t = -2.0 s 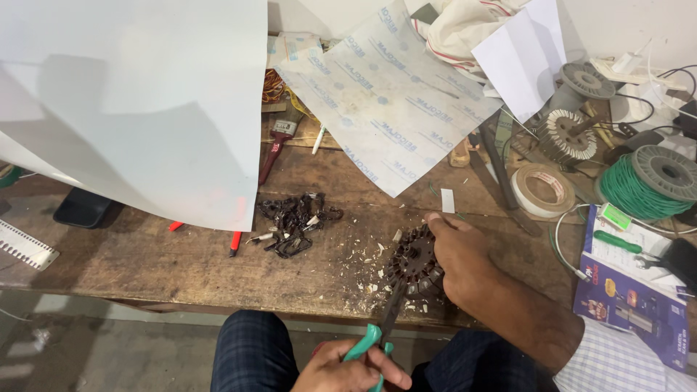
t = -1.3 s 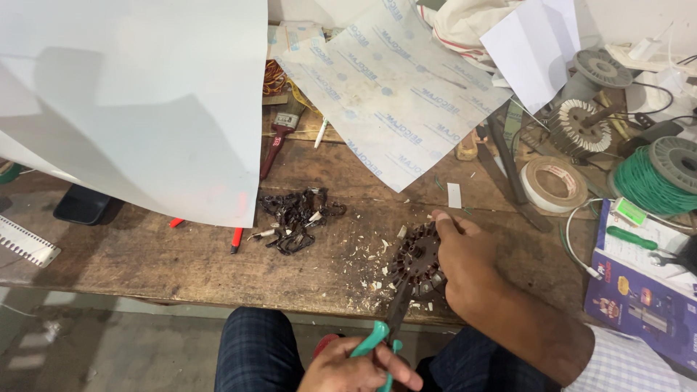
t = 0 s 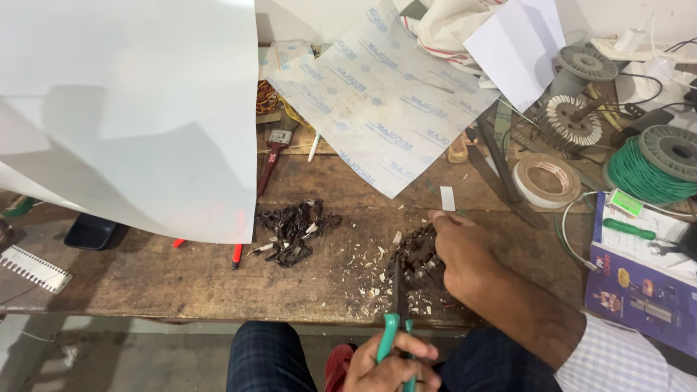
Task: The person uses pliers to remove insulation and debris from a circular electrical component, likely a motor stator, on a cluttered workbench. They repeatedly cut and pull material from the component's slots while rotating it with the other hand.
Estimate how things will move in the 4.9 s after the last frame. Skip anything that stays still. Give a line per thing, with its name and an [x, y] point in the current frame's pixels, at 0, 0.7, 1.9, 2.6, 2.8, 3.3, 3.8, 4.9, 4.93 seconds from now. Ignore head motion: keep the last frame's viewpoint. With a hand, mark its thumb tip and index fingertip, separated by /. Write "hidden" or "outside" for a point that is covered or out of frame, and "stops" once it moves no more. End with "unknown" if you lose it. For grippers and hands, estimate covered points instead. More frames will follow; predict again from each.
green-handled pliers: [396, 322] [365, 302] [380, 330] [387, 325] [394, 332] [396, 322] [319, 290] [385, 335] [387, 334]
left hand: [405, 370]/[413, 354] [377, 343]/[381, 334] [367, 366]/[394, 365] [383, 368]/[395, 366] [394, 368]/[406, 362] [418, 356]/[413, 348] [314, 300]/[340, 289] [372, 375]/[389, 375] [372, 372]/[386, 372]

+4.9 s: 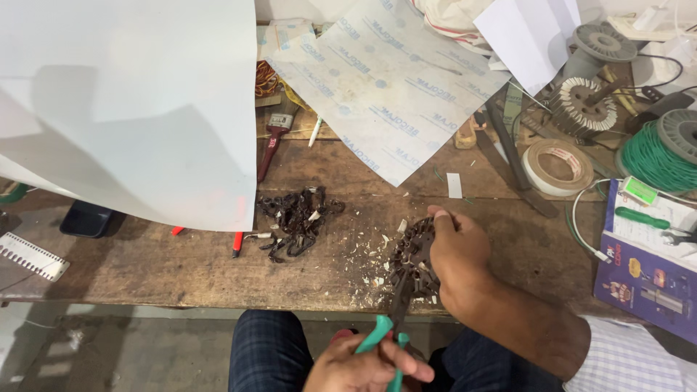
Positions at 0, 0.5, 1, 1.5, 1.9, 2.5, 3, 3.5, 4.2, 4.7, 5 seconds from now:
green-handled pliers: [390, 328] [404, 320] [310, 268] [368, 327] [385, 315] [356, 295] [330, 282] [384, 322] [403, 317] [300, 263] [334, 286]
left hand: [374, 366]/[389, 367] [420, 355]/[421, 349] [306, 279]/[329, 268] [358, 360]/[384, 348] [371, 353]/[388, 352] [368, 333]/[364, 325] [323, 299]/[353, 289] [370, 360]/[390, 362] [411, 365]/[417, 355] [304, 278]/[320, 269] [338, 315]/[361, 302]

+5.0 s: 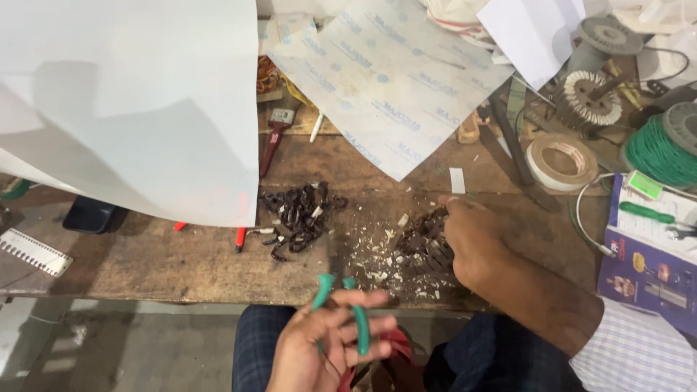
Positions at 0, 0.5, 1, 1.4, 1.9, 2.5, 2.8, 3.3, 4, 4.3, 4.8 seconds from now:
green-handled pliers: [337, 283] [380, 317] [405, 318] [359, 284] [373, 252] [381, 253] [379, 253] [309, 242] [288, 253] [374, 321] [387, 309]
dark burnt motor stator: [429, 244] [423, 252] [424, 245] [422, 252] [420, 261] [420, 257] [418, 257] [420, 255] [426, 244] stops
small beige insulation paper piece: hidden hidden hidden [369, 226] [405, 218] [420, 209] [419, 209] [421, 210] [382, 204] stops
left hand: [340, 311]/[364, 299] [366, 349]/[381, 356] [416, 361]/[425, 352] [366, 328]/[363, 317] [368, 290]/[379, 292] [365, 287]/[374, 290] [364, 290]/[374, 292] [318, 274]/[320, 270] [291, 269]/[320, 261] [360, 362]/[384, 356] [376, 352]/[388, 348]
right hand: [448, 205]/[435, 198] [449, 210]/[434, 208] [449, 203]/[435, 201] [440, 209]/[429, 204] [414, 218]/[416, 211] [427, 208]/[420, 212] [426, 209]/[420, 213] [421, 210]/[420, 207] [446, 196]/[440, 207] [449, 204]/[438, 205] [446, 206]/[434, 203]

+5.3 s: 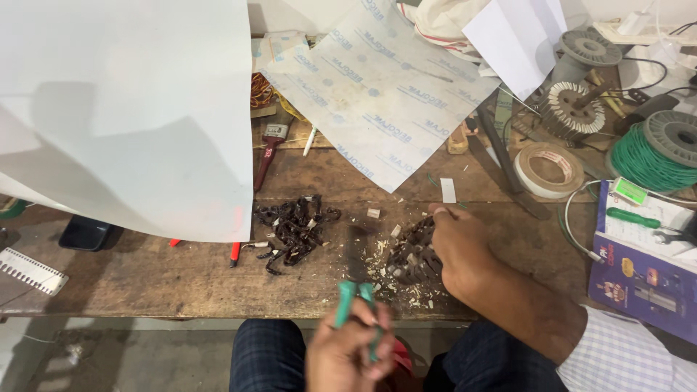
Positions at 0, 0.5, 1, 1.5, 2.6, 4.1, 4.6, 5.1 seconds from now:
green-handled pliers: [355, 291] [298, 278] [376, 328] [377, 326] [341, 287] [366, 322] [393, 325] [405, 315]
left hand: [368, 331]/[364, 324] [293, 287]/[323, 281] [363, 365]/[388, 367] [367, 363]/[380, 366] [353, 319]/[350, 314] [347, 352]/[361, 362] [390, 364]/[402, 358] [416, 351]/[418, 341]

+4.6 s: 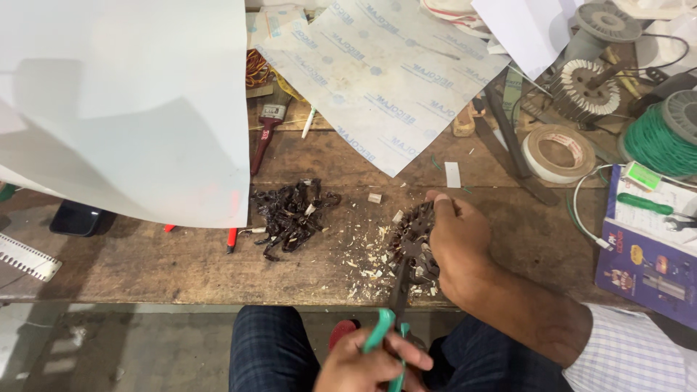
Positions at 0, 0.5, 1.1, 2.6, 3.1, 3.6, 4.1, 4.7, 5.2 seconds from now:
green-handled pliers: [392, 321] [405, 311] [303, 272] [296, 262] [373, 320] [368, 315] [369, 309] [391, 299] [297, 273]
left hand: [389, 361]/[401, 355] [416, 347]/[418, 337] [308, 284]/[329, 271] [296, 276]/[324, 266] [366, 353]/[383, 358] [352, 343]/[366, 352] [356, 346]/[370, 349] [402, 343]/[403, 332] [295, 286]/[325, 272]

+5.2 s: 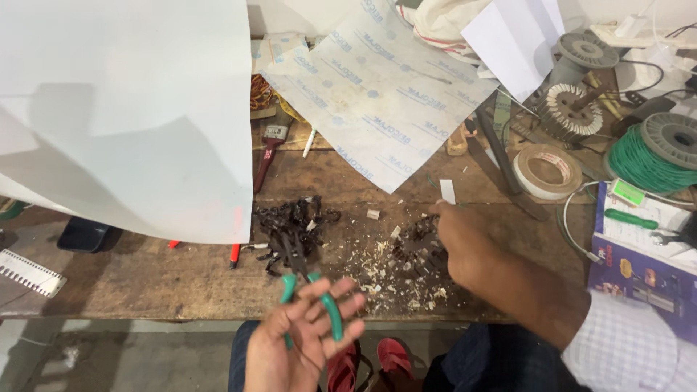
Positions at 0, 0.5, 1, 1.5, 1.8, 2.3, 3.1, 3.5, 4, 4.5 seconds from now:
green-handled pliers: [302, 281] [370, 326] [386, 317] [289, 270] [354, 311] [380, 321] [291, 266] [359, 319] [372, 326] [368, 323]
left hand: [299, 293]/[328, 280] [351, 358]/[372, 362] [390, 355]/[402, 353] [296, 293]/[315, 282] [344, 347]/[364, 330] [371, 361]/[387, 358] [299, 288]/[317, 277] [347, 358]/[372, 350] [357, 359]/[371, 365] [356, 352]/[364, 360]

